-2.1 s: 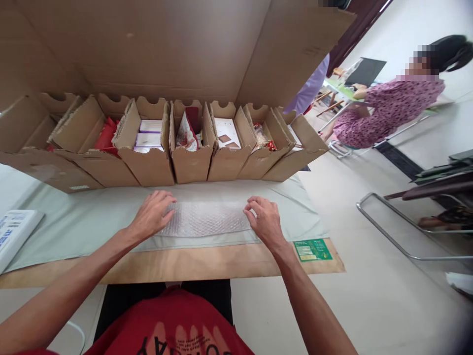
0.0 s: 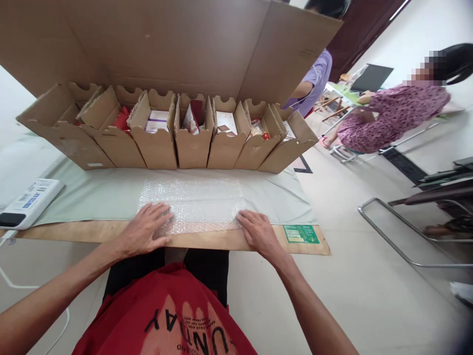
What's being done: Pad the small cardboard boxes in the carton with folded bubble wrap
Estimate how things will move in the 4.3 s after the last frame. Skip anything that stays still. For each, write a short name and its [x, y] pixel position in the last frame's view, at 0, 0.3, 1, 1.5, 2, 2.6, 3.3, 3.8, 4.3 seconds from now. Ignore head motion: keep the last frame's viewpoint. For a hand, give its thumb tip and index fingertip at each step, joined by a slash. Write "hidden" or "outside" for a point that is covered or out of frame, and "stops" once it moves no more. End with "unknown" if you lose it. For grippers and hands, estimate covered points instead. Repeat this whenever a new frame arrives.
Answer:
bubble wrap sheet: [194, 205] [194, 204] [194, 202] [192, 205] [213, 228] [205, 198] stops
left hand: [165, 233]/[171, 214] [156, 230]/[164, 217] [150, 195]/[149, 192] [146, 196]/[144, 200] [210, 210]/[215, 202] [196, 225]/[198, 205] [192, 225]/[197, 226] [194, 213]/[196, 205] [197, 203]/[199, 197]
right hand: [247, 224]/[237, 216] [247, 219]/[240, 219] [244, 205]/[246, 196] [239, 206]/[244, 209] [226, 271]/[225, 274] [222, 201]/[212, 202] [213, 222]/[207, 221] [210, 225]/[203, 217] [210, 217]/[206, 208]

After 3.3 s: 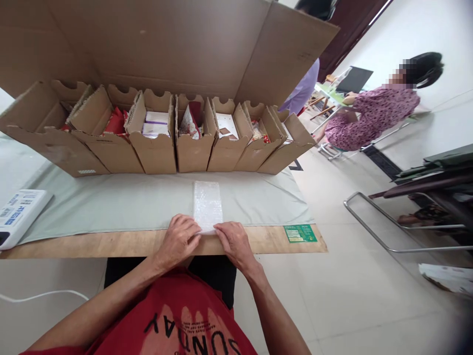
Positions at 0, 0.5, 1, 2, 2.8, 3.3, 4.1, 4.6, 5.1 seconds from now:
bubble wrap sheet: [208, 207] [209, 206] [210, 206] [262, 170] [233, 144] [234, 144] hidden hidden hidden
bubble wrap sheet: hidden hidden hidden hidden hidden hidden outside outside [121, 223]
left hand: [197, 233]/[202, 233] [197, 220]/[199, 211] [200, 209]/[201, 202] [226, 161]/[234, 142] [222, 156]/[230, 158] [219, 161]/[228, 155] [25, 180]/[21, 174] outside [142, 197]/[147, 206]
right hand: [218, 229]/[211, 227] [214, 231]/[207, 223] [214, 223]/[210, 214] [265, 172]/[268, 159] [241, 143]/[238, 143] [246, 135]/[246, 139] [166, 222]/[160, 215] [167, 223]/[160, 218] [147, 220]/[148, 199]

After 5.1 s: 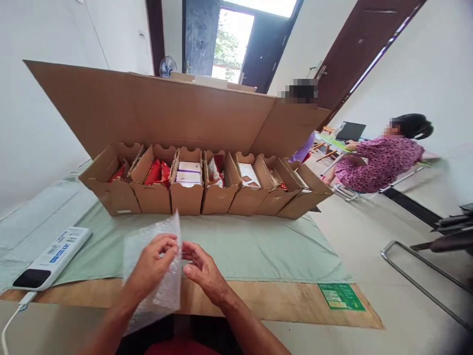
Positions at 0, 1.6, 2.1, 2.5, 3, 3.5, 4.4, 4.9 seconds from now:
bubble wrap sheet: [154, 271] [149, 255] [149, 255] [149, 255] [149, 255] [149, 255] [149, 255] [149, 246]
small cardboard box with white and brown package: [249, 184] [239, 246] [286, 281] [299, 261] [235, 230] [248, 214] [246, 184] [246, 184]
left hand: [175, 244]/[177, 252] [199, 298]/[192, 271] unknown
right hand: [181, 271]/[178, 245] [293, 246]/[287, 231] [308, 297]/[311, 283] [317, 276]/[309, 260] [275, 220]/[268, 207] [275, 220]/[264, 211] [257, 228]/[252, 225] [177, 256]/[177, 253]

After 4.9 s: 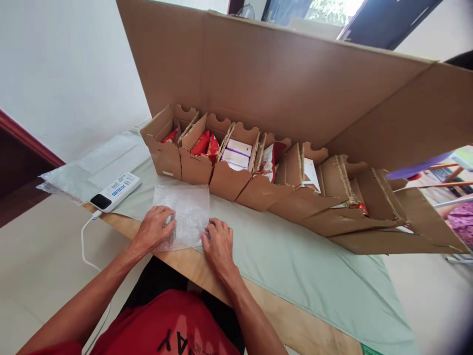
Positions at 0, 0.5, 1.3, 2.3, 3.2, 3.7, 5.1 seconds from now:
bubble wrap sheet: [183, 215] [237, 274] [257, 290] [265, 284] [256, 300] [249, 280] [243, 288]
left hand: [172, 218]/[175, 214] [204, 248]/[210, 243] [208, 318]/[233, 291] [231, 243]/[228, 239] [252, 245]/[258, 234] [233, 308]/[240, 264] [234, 279]/[235, 245]
right hand: [204, 233]/[204, 231] [274, 297]/[278, 285] [277, 340]/[266, 325] [280, 301]/[290, 285] [259, 323]/[264, 289] [267, 303]/[255, 280] [248, 277]/[252, 257]

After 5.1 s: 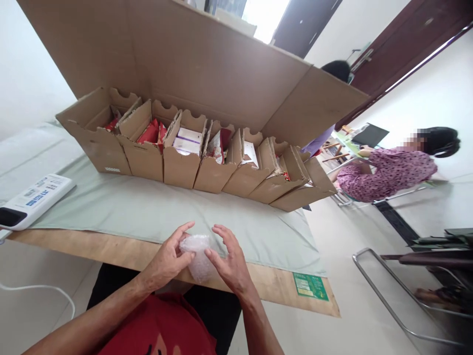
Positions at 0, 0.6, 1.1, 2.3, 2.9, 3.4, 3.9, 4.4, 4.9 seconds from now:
bubble wrap sheet: [198, 255] [241, 192] [232, 151] stops
small cardboard box with red and white snack bag: [218, 157] [218, 157] [218, 157] [220, 187] [218, 215] [213, 213] [209, 210] [230, 228] [222, 211]
left hand: [195, 253]/[195, 225] [201, 214]/[205, 195] [202, 220]/[207, 220] [184, 212]/[183, 202] [186, 227]/[191, 212] unknown
right hand: [207, 248]/[210, 231] [251, 181]/[248, 178] [230, 138]/[231, 135] [233, 210]/[226, 218] [244, 226]/[239, 211] [165, 303]/[178, 262] [236, 232]/[245, 212] [245, 270]/[257, 260] [244, 257]/[255, 241]

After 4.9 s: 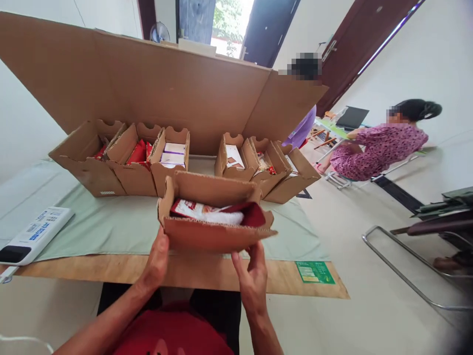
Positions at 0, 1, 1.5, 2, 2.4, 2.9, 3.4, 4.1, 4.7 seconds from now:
small cardboard box with white and brown package: [235, 160] [235, 160] [235, 160] [235, 160] [235, 160] [240, 169] stops
small cardboard box with red and white snack bag: [214, 215] [198, 215] [207, 192] [211, 167] [212, 167] [210, 167] [212, 166] [209, 161] [209, 161]
small cardboard box with white and purple packages: [171, 160] [171, 160] [171, 160] [171, 160] [171, 160] [171, 160] [171, 160] [172, 165] [194, 239]
left hand: [166, 237]/[171, 219] [191, 295]/[195, 264] [208, 256]/[205, 229] [220, 206]/[207, 191] [213, 213]/[208, 197] [205, 209]/[195, 192] [208, 205]/[197, 187] [156, 235]/[156, 218] [144, 241]/[137, 221]
right hand: [238, 254]/[248, 238] [226, 197]/[219, 186] [233, 199]/[219, 194] [228, 207]/[217, 209] [234, 175]/[233, 161] [239, 179]/[235, 177] [241, 189]/[239, 179] [178, 175]/[176, 164] [238, 258]/[233, 256]

